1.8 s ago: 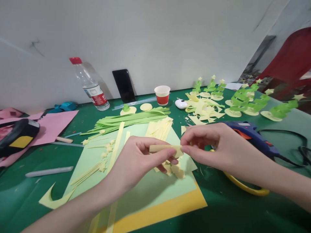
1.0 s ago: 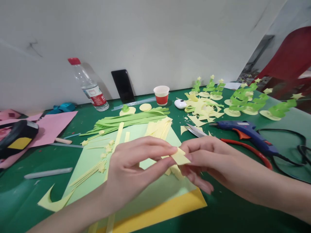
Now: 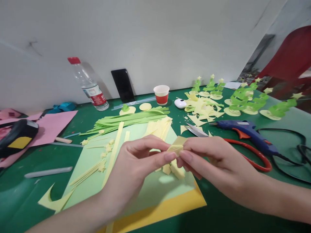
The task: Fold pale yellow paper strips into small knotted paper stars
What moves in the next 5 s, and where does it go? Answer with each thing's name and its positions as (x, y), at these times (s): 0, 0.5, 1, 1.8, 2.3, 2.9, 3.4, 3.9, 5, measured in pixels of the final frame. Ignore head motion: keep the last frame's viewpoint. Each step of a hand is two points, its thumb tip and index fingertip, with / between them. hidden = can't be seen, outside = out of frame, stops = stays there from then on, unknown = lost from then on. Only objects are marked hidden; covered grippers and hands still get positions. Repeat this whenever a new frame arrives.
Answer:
folded pale yellow paper strip: (177, 146) (179, 161) (182, 148) (175, 154) (199, 186) (213, 212) (192, 183) (198, 191) (192, 190)
left hand: (176, 153)/(175, 156) (178, 162)/(179, 161) (168, 153)/(186, 149) (170, 153)/(176, 161) (181, 176)/(193, 192) (201, 210)/(206, 216) (183, 179)/(187, 178) (194, 191)/(197, 199) (186, 181)/(181, 210)
right hand: (177, 152)/(191, 176) (175, 162)/(189, 179) (180, 150)/(197, 160) (184, 135)/(184, 163) unknown

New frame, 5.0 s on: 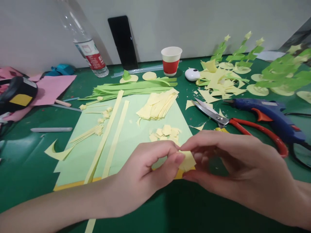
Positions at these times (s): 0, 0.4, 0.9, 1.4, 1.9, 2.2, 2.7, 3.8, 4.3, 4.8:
folded pale yellow paper strip: (186, 161) (188, 154) (189, 157) (194, 152) (194, 154) (193, 156) (195, 158) (192, 161) stops
left hand: (180, 151)/(169, 178) (182, 149)/(184, 163) (185, 155)/(186, 165) (185, 154)/(194, 164) (189, 160)/(203, 167) (185, 160)/(193, 171) (184, 166)/(191, 170) (184, 162)/(186, 173) (186, 160)/(191, 174) (185, 161)/(185, 176)
right hand: (180, 173)/(176, 157) (190, 160)/(174, 152) (187, 166)/(178, 161) (194, 154)/(186, 150) (196, 153)/(186, 149) (190, 151)/(188, 151) (199, 156)/(190, 156) unknown

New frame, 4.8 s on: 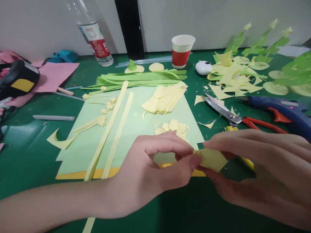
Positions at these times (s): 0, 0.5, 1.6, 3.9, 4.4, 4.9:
left hand: (201, 159)/(201, 175) (204, 162)/(210, 181) (203, 162)/(209, 176) (204, 165)/(204, 162) (194, 163)/(198, 161) (208, 166)/(211, 164)

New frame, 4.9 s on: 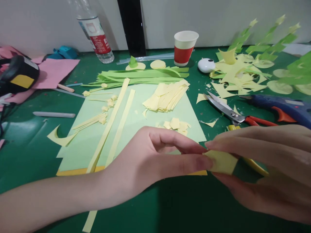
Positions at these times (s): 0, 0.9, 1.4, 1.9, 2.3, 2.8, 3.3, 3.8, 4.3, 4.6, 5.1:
folded pale yellow paper strip: (222, 162) (223, 160) (220, 159) (219, 160) (218, 158) (214, 160) (212, 158) (215, 157) (222, 153) stops
left hand: (212, 165)/(216, 163) (215, 162)/(221, 157) (208, 158)/(214, 158) (209, 157)/(212, 157) (211, 162)/(210, 156) (207, 167)/(203, 159) (209, 168)/(205, 160) (212, 168)/(208, 158) unknown

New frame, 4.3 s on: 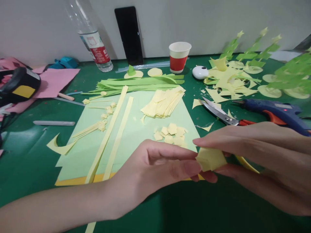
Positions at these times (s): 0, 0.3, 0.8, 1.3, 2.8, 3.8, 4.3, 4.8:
folded pale yellow paper strip: (211, 159) (210, 158) (210, 160) (206, 163) (210, 155) (205, 157) (204, 160) (206, 160)
right hand: (223, 159)/(203, 155) (206, 185)/(191, 164) (225, 166)/(212, 174) unknown

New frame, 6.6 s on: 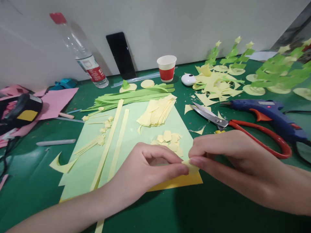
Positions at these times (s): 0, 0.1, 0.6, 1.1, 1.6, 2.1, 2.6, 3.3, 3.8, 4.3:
folded pale yellow paper strip: (189, 164) (188, 163) (187, 158) (191, 165) (193, 168) (190, 167) (186, 160) (184, 162) (182, 159) (185, 161)
left hand: (187, 170)/(188, 178) (185, 169)/(184, 178) (186, 162)/(179, 169) (190, 168)/(189, 175) (189, 173)/(194, 177) (186, 168)/(174, 179) (181, 158)/(178, 175) (180, 163)/(176, 177) (178, 159)/(177, 165) (178, 161)/(182, 169)
right hand: (189, 156)/(212, 180) (188, 159)/(200, 178) (189, 159)/(182, 161) (188, 171)/(180, 173) (192, 164)/(186, 171) (190, 177)/(182, 178) (181, 174)/(183, 164) (181, 162)/(178, 162) (175, 169)/(182, 161) (186, 166)/(195, 174)

